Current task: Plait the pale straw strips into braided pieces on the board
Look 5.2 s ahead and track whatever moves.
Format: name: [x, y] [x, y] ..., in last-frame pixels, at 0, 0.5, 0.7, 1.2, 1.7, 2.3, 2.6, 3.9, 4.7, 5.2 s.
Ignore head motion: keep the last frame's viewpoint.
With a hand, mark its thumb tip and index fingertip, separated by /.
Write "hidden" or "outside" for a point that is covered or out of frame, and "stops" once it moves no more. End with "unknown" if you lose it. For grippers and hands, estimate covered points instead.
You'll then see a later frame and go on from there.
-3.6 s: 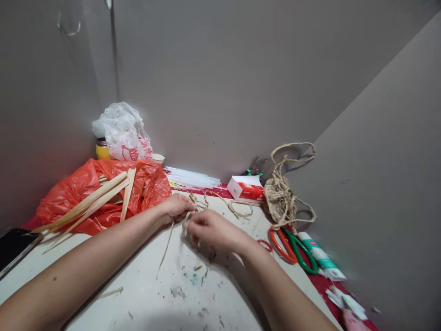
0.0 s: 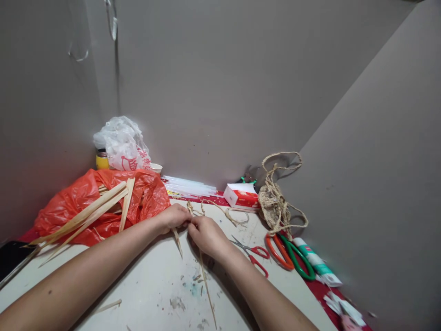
left hand: [192, 220]/[187, 222] [196, 220]/[190, 221] [197, 220]/[194, 223] [194, 225]/[194, 230] [199, 231]/[201, 230] [186, 220]/[183, 224] [188, 210]/[192, 211] [198, 221]/[191, 225] [200, 221]/[189, 219] [199, 227]/[193, 226]
right hand: [190, 230]/[189, 237] [193, 214]/[194, 224] [193, 216]/[195, 225] [193, 220]/[196, 225] [194, 221]/[202, 225] [193, 222]/[194, 226] [194, 222]/[194, 226] [199, 223]/[205, 231] [200, 211]/[203, 220] [194, 220]/[200, 228]

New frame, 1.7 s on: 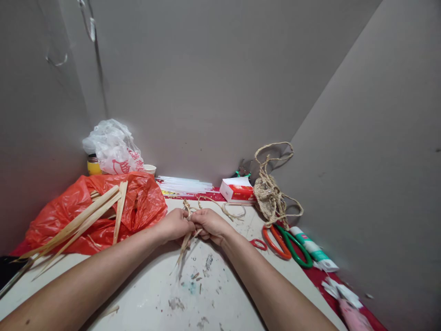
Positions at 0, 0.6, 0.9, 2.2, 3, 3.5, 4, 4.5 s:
left hand: [195, 229]/[197, 228] [181, 219]/[179, 224] [183, 210]/[187, 210] [194, 220]/[187, 225] [194, 220]/[184, 218] [194, 226]/[188, 225] [178, 214]/[176, 217] [132, 159]/[126, 165]
right hand: [189, 220]/[198, 223] [188, 221]/[190, 225] [189, 221]/[190, 225] [195, 221]/[201, 229] [195, 209]/[199, 218] [190, 219]/[196, 226] stops

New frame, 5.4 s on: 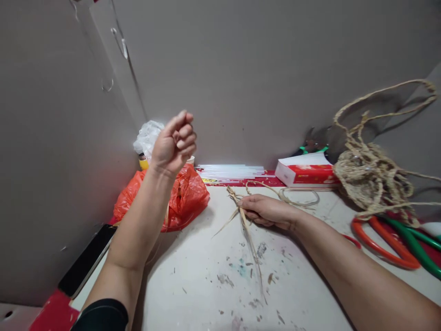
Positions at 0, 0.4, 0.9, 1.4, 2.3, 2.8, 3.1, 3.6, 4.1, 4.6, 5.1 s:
wide tapered pale straw strip: [167, 215] [167, 215] [166, 200] [183, 189] [232, 229] [239, 233] [243, 187] [170, 208] [166, 210] stops
left hand: [184, 111]/[193, 118] [184, 109]/[183, 118] [166, 180]/[163, 177] [191, 168]/[189, 163] [241, 203]/[230, 197] [244, 206]/[231, 199] [237, 170]/[228, 161] [186, 176]/[183, 174] [241, 200]/[234, 201] stops

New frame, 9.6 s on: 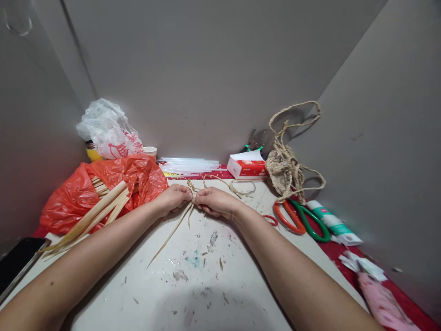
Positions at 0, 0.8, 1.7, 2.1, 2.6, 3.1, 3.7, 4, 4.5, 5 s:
left hand: [194, 198]/[190, 199] [190, 200]/[192, 201] [189, 193]/[191, 192] [198, 201]/[195, 205] [198, 203]/[191, 205] [197, 202]/[191, 207] [195, 203]/[189, 203] [195, 200]/[187, 200] [196, 200]/[191, 203] [193, 204]/[195, 207]
right hand: [193, 202]/[200, 206] [190, 198]/[196, 200] [197, 198]/[198, 199] [197, 203]/[204, 207] [199, 208]/[204, 213] [201, 207]/[204, 211] [196, 217]/[199, 223] [197, 189]/[203, 201] [193, 198]/[199, 206] [194, 201]/[195, 205]

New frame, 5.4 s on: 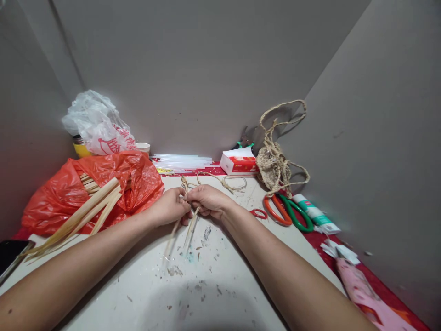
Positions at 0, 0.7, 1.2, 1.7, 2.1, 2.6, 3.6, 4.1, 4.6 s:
left hand: [191, 207]/[191, 202] [186, 199]/[187, 206] [189, 200]/[184, 206] [187, 202]/[184, 207] [188, 201]/[180, 204] [189, 199]/[184, 202] [187, 206]/[192, 209] [191, 209]/[194, 207] [186, 200]/[187, 203]
right hand: [185, 199]/[195, 200] [186, 201]/[189, 206] [192, 203]/[197, 207] [194, 204]/[199, 210] [188, 219]/[190, 227] [188, 189]/[195, 203] [188, 202]/[192, 206] [185, 203]/[192, 203] [186, 203]/[193, 207]

